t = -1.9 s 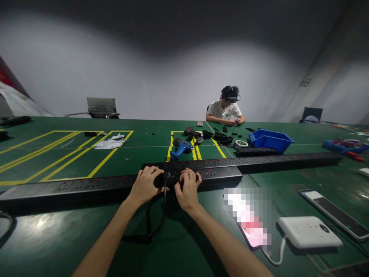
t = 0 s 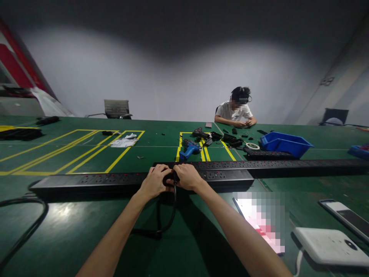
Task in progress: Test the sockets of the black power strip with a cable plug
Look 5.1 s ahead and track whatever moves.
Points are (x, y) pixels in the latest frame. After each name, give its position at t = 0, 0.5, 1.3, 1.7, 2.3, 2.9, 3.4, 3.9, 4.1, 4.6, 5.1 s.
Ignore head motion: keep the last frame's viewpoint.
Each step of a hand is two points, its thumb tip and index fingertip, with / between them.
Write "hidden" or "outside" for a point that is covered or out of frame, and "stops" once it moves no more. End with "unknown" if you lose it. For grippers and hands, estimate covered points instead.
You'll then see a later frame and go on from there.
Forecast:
black cable plug: (175, 175) (175, 174) (183, 189) (183, 195) (182, 197) (181, 197) (181, 197) (182, 195) (184, 193) (184, 189) (186, 183)
long black power strip: (146, 182) (146, 182) (146, 182) (146, 182) (149, 181) (140, 181) (137, 181) stops
left hand: (173, 187)/(173, 172) (173, 187)/(173, 174) (175, 187)/(174, 173) (167, 190)/(164, 167) (154, 189)/(155, 168) (146, 189)/(146, 171) (143, 186)/(142, 172) (154, 178)/(151, 168) (171, 173)/(168, 177) (191, 186)/(186, 188) (189, 182)/(186, 174)
right hand: (169, 179)/(175, 172) (172, 174)/(176, 172) (177, 191)/(180, 184) (177, 199)/(180, 191) (176, 200)/(179, 192) (176, 201)/(178, 193) (177, 201)/(178, 193) (181, 198)/(179, 189) (185, 199)/(180, 186) (187, 193)/(180, 179) (187, 191)/(193, 170)

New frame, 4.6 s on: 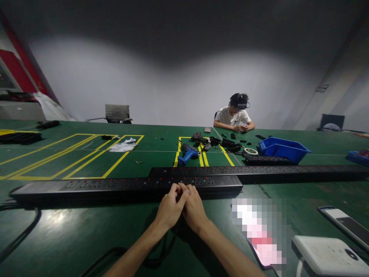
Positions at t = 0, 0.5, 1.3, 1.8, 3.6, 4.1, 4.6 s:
black cable plug: (181, 195) (183, 189) (170, 182) (169, 181) (170, 184) (173, 187) (172, 187)
left hand: (188, 192)/(183, 194) (186, 188)/(183, 180) (173, 180)/(172, 174) (170, 179)/(170, 174) (179, 175)/(175, 176) stops
right hand: (184, 199)/(177, 185) (184, 198)/(190, 175) (180, 211)/(176, 207) (180, 210)/(176, 207) stops

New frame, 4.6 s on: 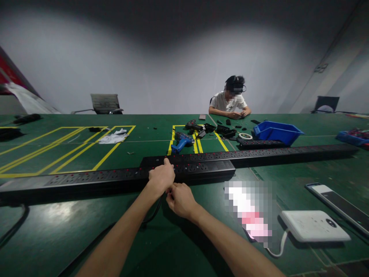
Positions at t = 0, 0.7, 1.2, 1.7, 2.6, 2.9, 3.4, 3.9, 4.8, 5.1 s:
left hand: (172, 165)/(168, 165) (173, 169)/(166, 164) (168, 170)/(172, 178) (166, 169)/(164, 175) unknown
right hand: (170, 195)/(168, 193) (177, 179)/(175, 179) (150, 153)/(155, 155) (149, 154)/(154, 156) (160, 146)/(160, 150) (183, 148)/(178, 148) (190, 154)/(186, 153) stops

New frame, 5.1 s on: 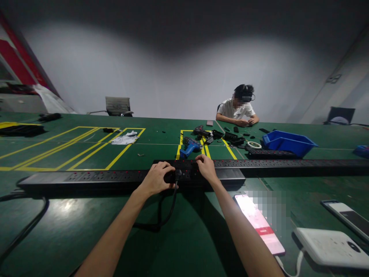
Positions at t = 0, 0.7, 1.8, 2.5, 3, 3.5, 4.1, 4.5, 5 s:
black cable plug: (178, 174) (178, 174) (177, 175) (177, 173) (178, 173) (181, 170) (183, 192) (180, 195) (181, 196)
left hand: (176, 186)/(175, 170) (175, 185)/(175, 171) (173, 183)/(174, 171) (174, 183)/(174, 171) (175, 184)/(174, 170) (176, 185)/(175, 170) (175, 186)/(173, 168) (160, 187)/(162, 161) (150, 187)/(149, 166)
right hand: (200, 160)/(196, 159) (199, 160)/(196, 159) (171, 178)/(177, 171) (174, 173)/(177, 170) (173, 172)/(177, 170) (175, 168)/(178, 167) (178, 196)/(179, 186) (177, 199)/(178, 191) (177, 199)/(177, 190)

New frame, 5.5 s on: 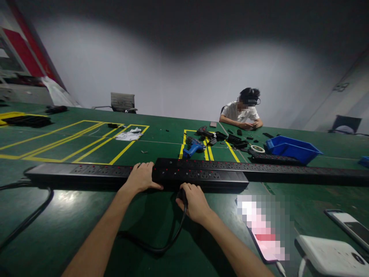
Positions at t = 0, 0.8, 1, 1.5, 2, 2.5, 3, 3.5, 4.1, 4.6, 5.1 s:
black cable plug: (183, 195) (183, 195) (183, 195) (183, 195) (184, 194) (187, 188) (185, 187) (186, 188) (173, 179) stops
long black power strip: (137, 175) (132, 175) (129, 175) (123, 176) stops
left hand: (163, 187)/(156, 168) (152, 184)/(150, 168) (149, 184)/(147, 168) (144, 182)/(143, 167) (159, 170)/(156, 164) (173, 176)/(179, 173) (169, 171)/(172, 170) (189, 194)/(179, 201) (176, 173)/(175, 183) (177, 173)/(174, 183) (179, 169)/(175, 169)
right hand: (180, 199)/(180, 189) (179, 199)/(180, 189) (180, 198)/(180, 189) (180, 198)/(180, 189) (182, 197)/(183, 187) (183, 190)/(186, 180) (187, 193)/(183, 179) (189, 194)/(183, 179) (182, 202)/(179, 198) stops

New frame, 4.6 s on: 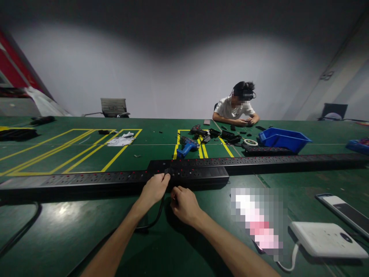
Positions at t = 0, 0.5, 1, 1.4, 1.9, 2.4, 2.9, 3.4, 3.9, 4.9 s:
black cable plug: (165, 180) (166, 178) (168, 180) (170, 182) (170, 182) (169, 185) (170, 185) (170, 184) (172, 184) (172, 178)
left hand: (169, 174)/(167, 184) (171, 170)/(168, 170) (175, 171)/(171, 170) (178, 172)/(173, 171) (177, 173)/(172, 171) (177, 178)/(175, 187) (172, 172)/(176, 180) (171, 173)/(172, 181) (172, 174)/(174, 185) (173, 184)/(172, 168)
right hand: (176, 202)/(173, 198) (175, 200)/(173, 198) (175, 200)/(173, 198) (174, 201)/(173, 198) (177, 199)/(175, 197) (165, 157)/(168, 160) (156, 157)/(159, 159) (154, 159)/(158, 158) (157, 158)/(161, 157) (169, 169)/(175, 159)

